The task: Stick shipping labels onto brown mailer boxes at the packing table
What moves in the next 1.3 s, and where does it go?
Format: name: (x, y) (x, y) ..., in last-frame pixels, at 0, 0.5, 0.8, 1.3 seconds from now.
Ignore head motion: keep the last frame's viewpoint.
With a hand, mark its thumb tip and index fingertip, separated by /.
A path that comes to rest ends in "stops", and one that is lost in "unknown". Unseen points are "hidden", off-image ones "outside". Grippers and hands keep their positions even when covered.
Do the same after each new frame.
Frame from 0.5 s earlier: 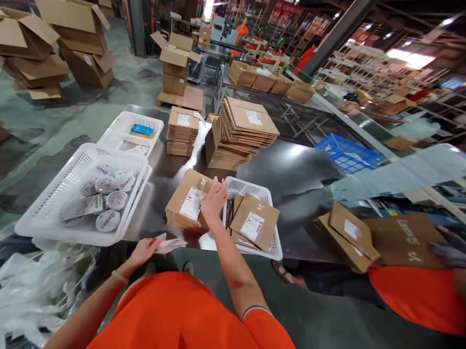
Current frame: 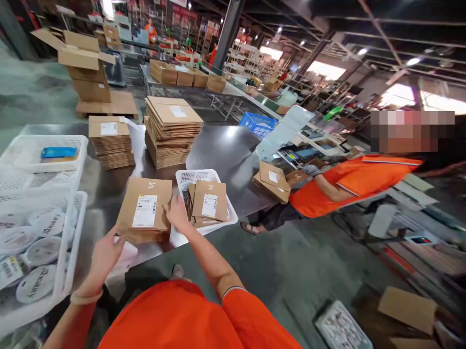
brown cardboard mailer: (146, 206) (189, 195) (208, 201) (208, 201)
white shipping label: (146, 210) (191, 202) (207, 205) (207, 205)
strip of labels on backing paper: (125, 257) (139, 256) (139, 250) (140, 272)
left hand: (120, 231)/(113, 221) (138, 242)/(136, 241) (138, 251)/(132, 235) (134, 258)/(129, 247)
right hand: (165, 204)/(171, 198) (209, 200)/(205, 201) (170, 238)/(170, 227) (133, 246)/(139, 243)

